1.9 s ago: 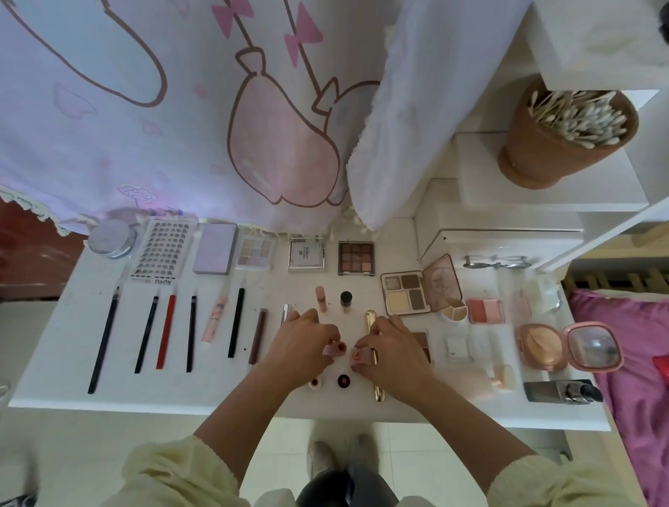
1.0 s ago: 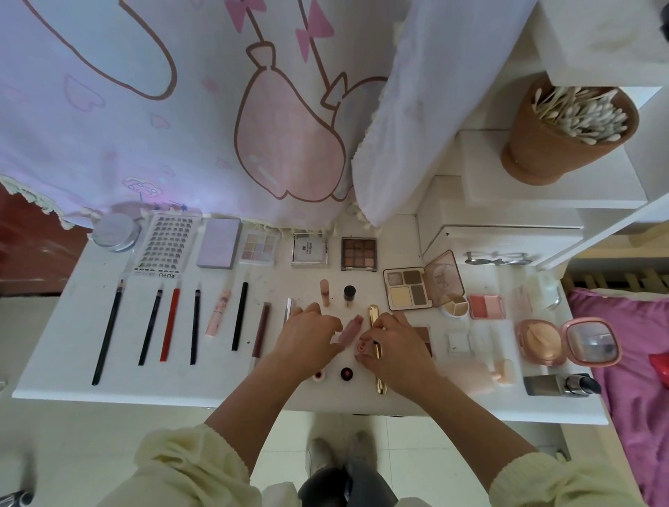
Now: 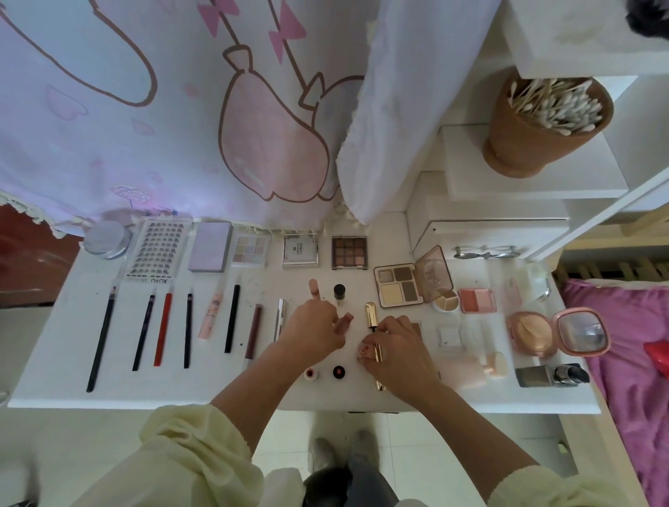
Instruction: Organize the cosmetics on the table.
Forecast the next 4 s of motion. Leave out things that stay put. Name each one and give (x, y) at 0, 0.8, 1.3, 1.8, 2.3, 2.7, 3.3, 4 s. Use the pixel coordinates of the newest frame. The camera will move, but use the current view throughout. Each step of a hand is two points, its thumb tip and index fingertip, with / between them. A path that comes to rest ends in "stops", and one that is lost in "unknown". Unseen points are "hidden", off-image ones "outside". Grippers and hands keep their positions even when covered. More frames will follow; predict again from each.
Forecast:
dusty pink lip gloss tube: (344, 323) (343, 336) stops
slim peach lip gloss tube: (315, 292) (315, 292) (315, 292) (315, 292) (315, 292) (315, 292) (308, 266) (326, 304)
peach lip gloss applicator cap: (313, 283) (313, 283) (313, 283) (313, 283) (313, 283) (313, 283) (321, 255) (347, 291)
left hand: (348, 318)/(332, 327) (342, 341)/(345, 333) (343, 344)/(343, 330) (338, 343)/(346, 323) (305, 326)/(318, 313) (313, 301)/(305, 277) (309, 267)/(308, 265) (312, 293)/(325, 323)
right hand: (358, 346)/(360, 334) (355, 341)/(356, 327) (353, 344)/(354, 330) (356, 343)/(359, 330) (354, 346)/(356, 322) (305, 283)/(307, 259) (316, 243)/(314, 254) (335, 272)/(342, 287)

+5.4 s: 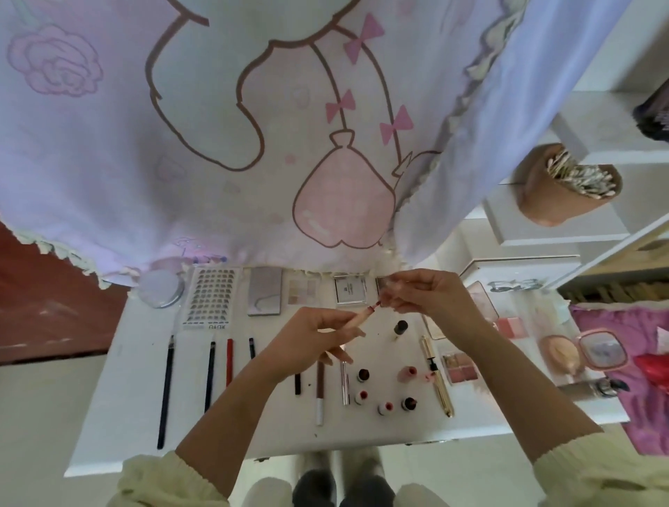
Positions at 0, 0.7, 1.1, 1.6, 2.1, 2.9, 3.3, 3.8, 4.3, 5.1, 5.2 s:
slim peach lip gloss tube: (359, 319) (358, 315) (351, 304) (357, 307) (370, 308) (375, 311) stops
peach lip gloss applicator cap: (387, 299) (420, 299) (410, 289) (397, 283) (393, 307) stops
black concealer applicator cap: (400, 327) (400, 327) (400, 327) (400, 327) (400, 327) (400, 327) (400, 327) (400, 327) (412, 315) (416, 328) (415, 326)
left hand: (358, 325)/(366, 315) (355, 321)/(362, 312) (355, 314)/(355, 308) (367, 317)/(364, 314) (379, 313)/(376, 308) (380, 315)/(378, 308) (379, 318)/(372, 300) (387, 333)/(384, 326) (402, 330)/(394, 306) (407, 333)/(401, 347) (407, 332)/(405, 346)
right hand: (391, 287)/(387, 281) (427, 291)/(420, 290) (413, 307)/(415, 301) (385, 298)/(390, 297) (385, 311)/(386, 307) (386, 317)/(384, 310) (392, 314)/(388, 301) (394, 319)/(398, 312) (410, 306)/(414, 314) (412, 310)/(422, 335) (412, 312)/(416, 328)

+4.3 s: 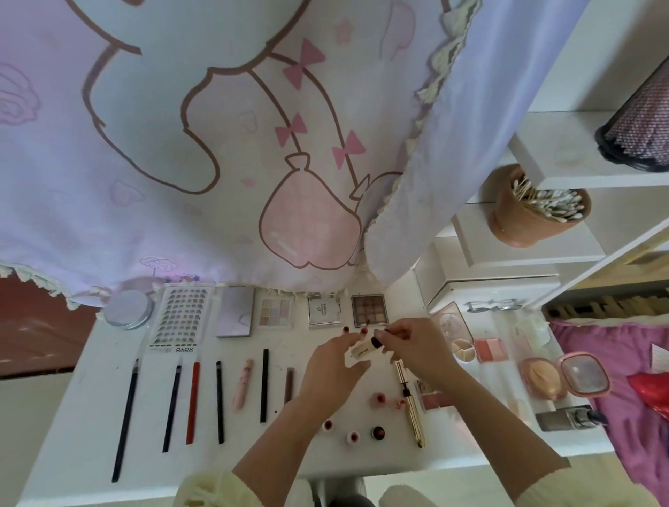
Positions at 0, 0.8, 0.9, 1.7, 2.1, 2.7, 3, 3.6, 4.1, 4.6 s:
beige concealer bottle: (362, 348) (360, 363) (358, 364) (352, 358) (355, 359) (361, 361) (362, 368) (357, 371) (340, 356) (346, 362)
black concealer applicator cap: (377, 341) (380, 356) (378, 354) (376, 354) (382, 355) (387, 355) (389, 359) (400, 355) (391, 353) (372, 364)
left hand: (367, 356)/(362, 330) (369, 362)/(364, 376) (369, 360)/(367, 375) (363, 354)/(363, 350) (365, 357)/(363, 349) (363, 360)/(365, 362) (365, 367)/(370, 369) (369, 372)/(363, 366) (351, 358)/(345, 353) (353, 368)/(349, 355)
right hand: (374, 332)/(378, 341) (374, 338)/(384, 364) (373, 340)/(378, 356) (372, 343)/(372, 347) (377, 336)/(379, 358) (389, 365)/(387, 350) (388, 365)/(373, 347) (393, 355)/(392, 343) (381, 362)/(387, 352) (365, 366)/(367, 363)

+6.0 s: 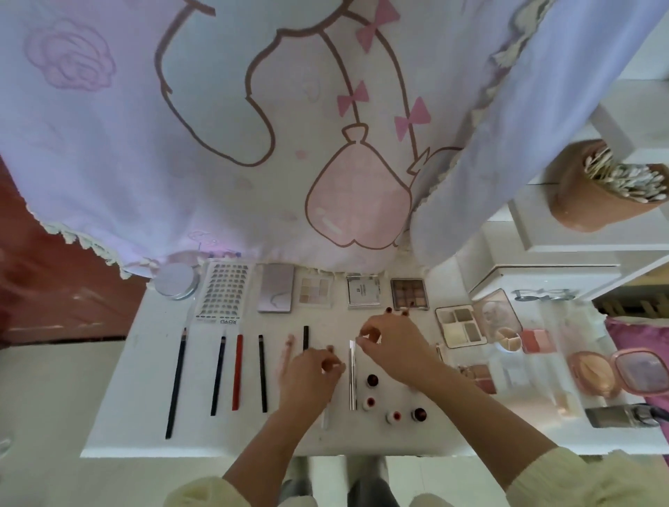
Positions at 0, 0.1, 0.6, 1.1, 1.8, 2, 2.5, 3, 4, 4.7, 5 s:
silver mascara tube: (353, 390) (353, 390) (353, 390) (332, 351) (321, 358) (319, 362) (314, 366) (310, 371) (309, 370) (311, 363) (311, 358)
silver-handled mascara wand: (352, 351) (352, 351) (339, 350) (335, 323) (336, 353) (335, 356) (332, 363) (330, 373) (345, 365) (355, 352) (357, 348)
left hand: (342, 357)/(341, 358) (344, 363)/(341, 370) (334, 368)/(331, 384) (336, 357)/(331, 366) (317, 354)/(320, 367) (313, 348)/(313, 374) (309, 350)/(307, 381) (310, 351)/(305, 379) (311, 355)/(311, 374) (325, 356)/(321, 373) (322, 351)/(319, 368)
right hand: (359, 332)/(360, 330) (349, 337)/(357, 337) (345, 348)/(345, 343) (335, 328)/(346, 336) (339, 328)/(342, 364) (338, 333)/(342, 369) (330, 349)/(336, 355) (326, 356)/(330, 365) (347, 360)/(344, 349) (358, 346)/(352, 333) (365, 341)/(359, 333)

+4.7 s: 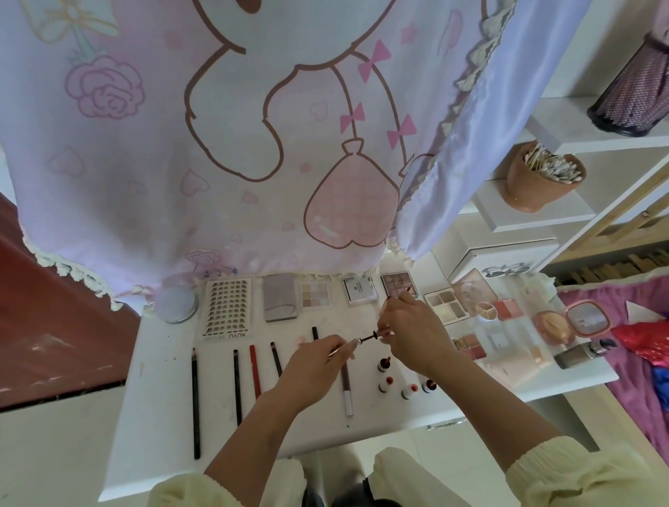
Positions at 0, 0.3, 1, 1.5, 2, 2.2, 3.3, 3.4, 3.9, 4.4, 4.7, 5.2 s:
silver mascara tube: (343, 348) (342, 344) (336, 332) (330, 316) (342, 308) (346, 308) (350, 314) stops
silver-handled mascara wand: (377, 333) (378, 329) (389, 313) (380, 302) (366, 325) (365, 329) stops
left hand: (355, 338)/(352, 357) (352, 335)/(348, 353) (344, 326)/(342, 343) (343, 315)/(342, 317) (353, 314)/(355, 310) (356, 315)/(360, 308) (355, 319)/(361, 312) (356, 320)/(362, 312) (336, 318)/(352, 301) (337, 287)/(345, 277) (352, 282)/(354, 271) (364, 297)/(354, 266)
right hand: (379, 328)/(370, 319) (383, 323)/(375, 318) (399, 312)/(393, 308) (373, 315)/(378, 311) (362, 335)/(370, 332) (361, 335)/(363, 334) (359, 332)/(362, 326) (359, 332)/(363, 326) (384, 318)/(378, 306) (394, 272)/(392, 268) (391, 264)/(380, 265) (373, 297)/(365, 272)

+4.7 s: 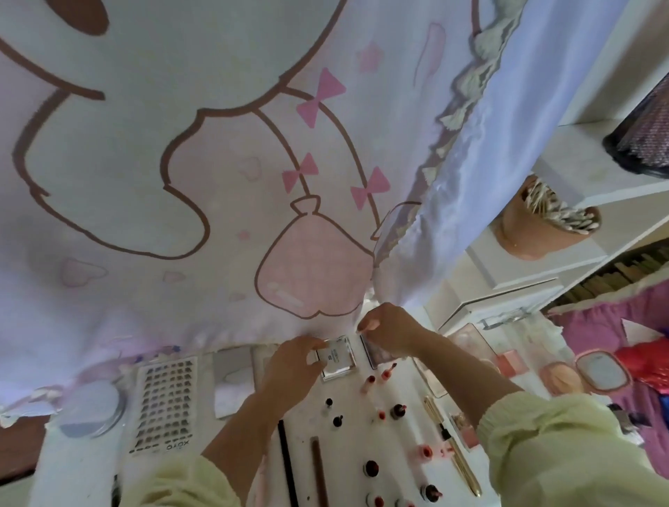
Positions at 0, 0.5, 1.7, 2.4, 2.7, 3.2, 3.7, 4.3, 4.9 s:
square silver compact: (336, 358) (336, 354) (327, 339) (303, 328) (304, 330) (308, 334) (296, 344) (285, 289) (293, 303)
left hand: (324, 357)/(326, 339) (341, 370)/(327, 327) (329, 343)/(323, 334) (282, 301)/(289, 304) (265, 283)/(303, 330) (277, 305)/(334, 345) (279, 295)/(331, 347) (238, 263)/(296, 260) (257, 259)/(308, 274)
right hand: (371, 331)/(357, 330) (352, 369)/(340, 333) (334, 348)/(348, 336) (306, 301)/(324, 299) (317, 299)/(323, 314) (328, 288)/(317, 288) (323, 304)/(310, 310) (314, 304)/(301, 311) (292, 324)/(291, 286)

